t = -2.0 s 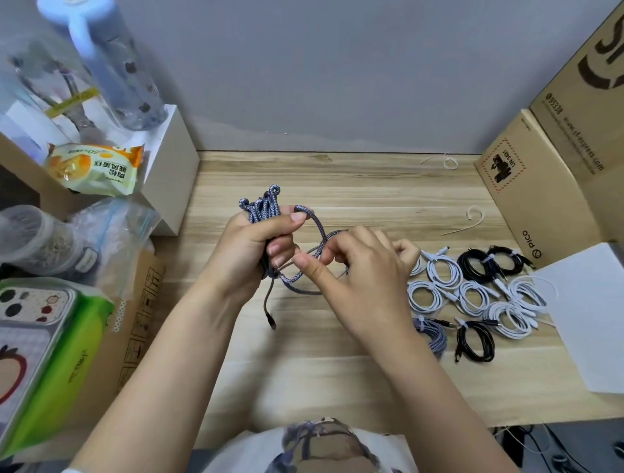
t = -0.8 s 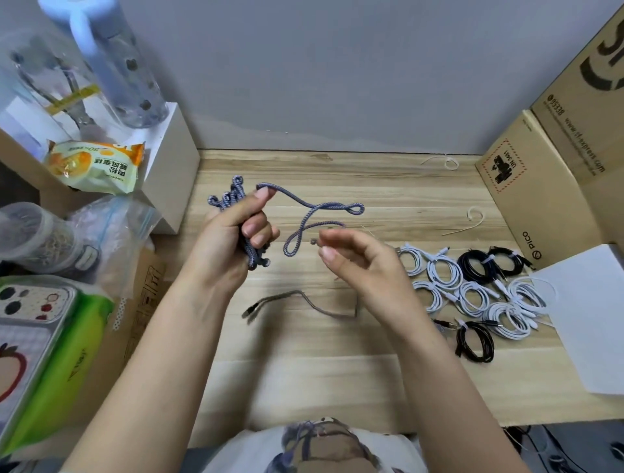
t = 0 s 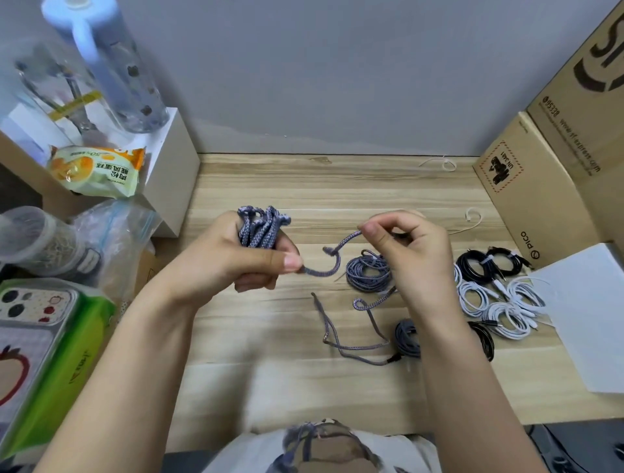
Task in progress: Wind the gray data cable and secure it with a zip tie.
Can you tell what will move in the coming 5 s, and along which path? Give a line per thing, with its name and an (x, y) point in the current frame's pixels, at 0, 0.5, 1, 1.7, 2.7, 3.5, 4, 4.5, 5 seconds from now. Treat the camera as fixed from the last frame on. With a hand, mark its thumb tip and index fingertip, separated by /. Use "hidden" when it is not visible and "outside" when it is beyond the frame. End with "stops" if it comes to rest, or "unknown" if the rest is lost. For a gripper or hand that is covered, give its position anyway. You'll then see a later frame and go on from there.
gray braided data cable: (260, 232) (244, 211) (222, 214) (293, 289) (253, 217) (296, 296) (292, 237) (274, 220) (309, 265)
left hand: (297, 267)/(295, 270) (289, 220)/(284, 229) (265, 213)/(257, 221) (315, 313)/(297, 340) (268, 185)/(269, 198) (305, 273)/(307, 331) (297, 205)/(313, 207) (275, 189)/(300, 192) (312, 207)/(339, 275)
right hand: (356, 223)/(363, 226) (277, 297)/(281, 310) (336, 286)/(293, 250) (367, 219)/(371, 207) (291, 311)/(289, 318) (327, 275)/(343, 263) (319, 264)/(313, 257) (296, 302)/(297, 321) (311, 286)/(315, 293)

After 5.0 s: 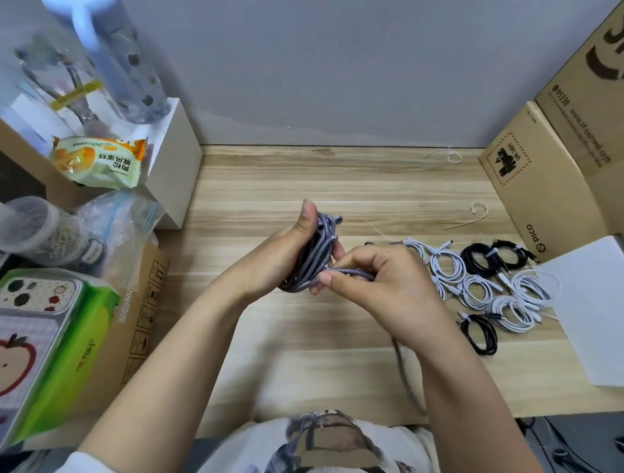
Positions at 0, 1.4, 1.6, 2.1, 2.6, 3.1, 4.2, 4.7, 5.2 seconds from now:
gray braided data cable: (312, 256) (305, 263) (304, 288) (267, 252) (199, 218) (294, 274) (285, 244) (321, 286) (343, 275)
left hand: (315, 197)/(342, 266) (320, 217)/(334, 269) (323, 232)/(333, 303) (255, 200)/(274, 211) (202, 190)/(219, 197) (310, 231)/(329, 260) (251, 191)/(327, 214) (319, 217)/(378, 294) (347, 207)/(358, 314)
right hand: (314, 277)/(318, 284) (303, 287)/(313, 291) (317, 281)/(338, 280) (328, 282)/(338, 259) (322, 308)/(327, 273) (331, 283)/(343, 260) (324, 275)/(329, 285) (321, 277)/(336, 248) (324, 265)/(334, 265)

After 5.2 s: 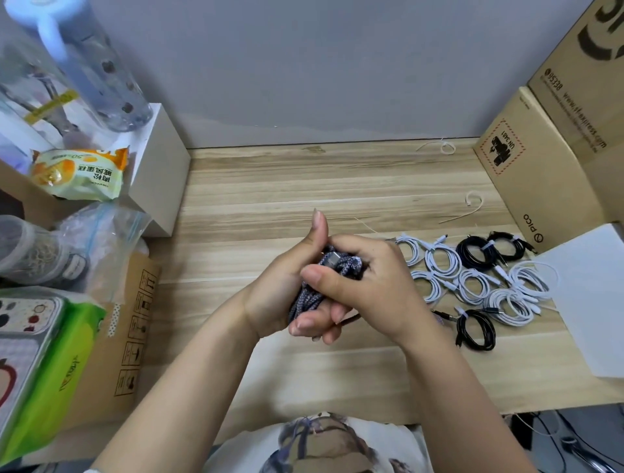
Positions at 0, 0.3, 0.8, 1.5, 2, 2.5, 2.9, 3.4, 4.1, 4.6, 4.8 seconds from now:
gray braided data cable: (320, 283) (328, 270) (335, 259) (372, 236) (402, 218) (397, 199) (379, 199) (346, 199) (336, 221) (336, 222) (343, 225)
white zip tie: (473, 204) (473, 204) (473, 204) (473, 204) (473, 204) (473, 204) (458, 204) (416, 204) (374, 280) (369, 302) (371, 306)
left hand: (323, 211)/(338, 323) (366, 219)/(340, 298) (371, 214)/(358, 285) (374, 202)/(379, 241) (409, 213)/(415, 223) (404, 202)/(400, 211) (385, 204)/(384, 208) (359, 206)/(353, 204) (349, 238)/(350, 225) (355, 239)/(340, 215) (363, 239)/(345, 214)
right hand: (298, 275)/(311, 273) (311, 246)/(324, 258) (327, 230)/(334, 240) (361, 207)/(363, 216) (419, 175)/(401, 192) (442, 163)/(439, 164) (464, 202)/(456, 195) (424, 166)/(417, 163) (351, 220)/(357, 227) (357, 238)/(379, 269) (352, 244)/(362, 267)

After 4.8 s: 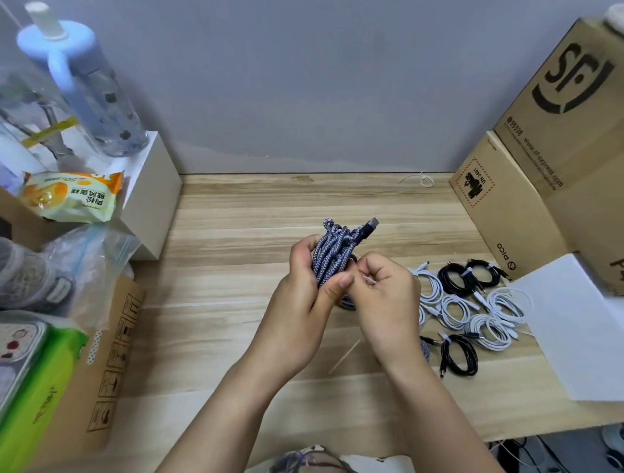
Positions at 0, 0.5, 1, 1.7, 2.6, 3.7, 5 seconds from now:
gray braided data cable: (333, 252) (331, 258) (333, 259) (338, 264) (318, 247) (323, 252) (325, 256)
white zip tie: (361, 330) (378, 357) (370, 340) (365, 339) (319, 266) (320, 258) (321, 261)
left hand: (353, 265)/(336, 241) (342, 282)/(338, 258) (347, 278)/(332, 263) (354, 292)/(342, 260) (335, 265)/(332, 259) (332, 268)/(333, 257) (340, 271)/(330, 266)
right hand: (342, 270)/(351, 292) (341, 270)/(336, 294) (341, 273)/(340, 280) (340, 277)/(325, 282) (336, 270)/(351, 301) (332, 266)/(341, 300) (333, 263)/(332, 293)

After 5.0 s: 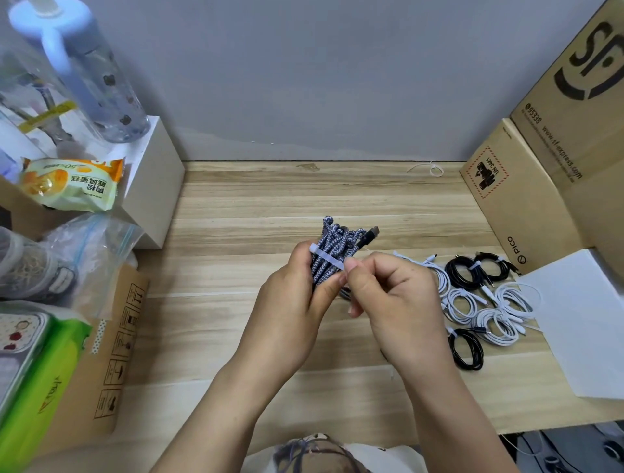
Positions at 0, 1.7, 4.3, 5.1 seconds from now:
gray braided data cable: (333, 251) (334, 259) (335, 264) (330, 268)
white zip tie: (330, 257) (331, 257) (371, 242) (336, 285)
left hand: (348, 267)/(339, 261) (354, 269)/(344, 244) (345, 248)/(340, 280) (350, 289)/(337, 297)
right hand: (342, 260)/(340, 290) (339, 256)/(336, 286) (411, 203)/(381, 235) (340, 289)/(369, 289)

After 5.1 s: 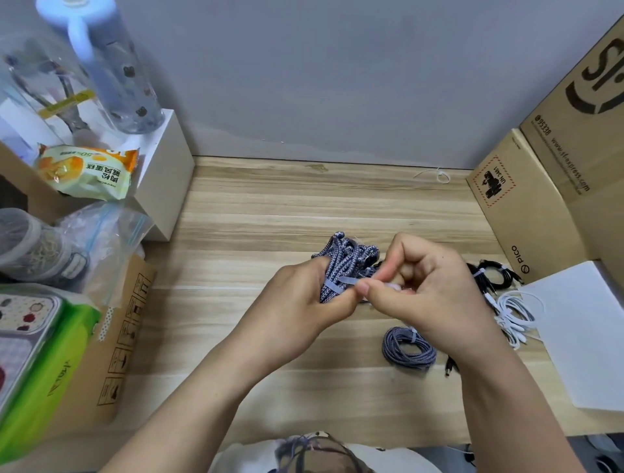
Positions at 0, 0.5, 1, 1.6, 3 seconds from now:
gray braided data cable: (344, 265) (341, 271) (337, 284) hidden (354, 336)
white zip tie: (349, 282) (337, 296) (336, 294) hidden (353, 318)
left hand: (364, 287)/(349, 294) (365, 299)/(334, 295) (353, 320)/(330, 294) (368, 355)/(379, 335) (343, 316)/(337, 318)
right hand: (353, 286)/(383, 287) (334, 302)/(359, 300) (332, 296)/(347, 298) (306, 328)/(305, 329) (360, 307)/(373, 306)

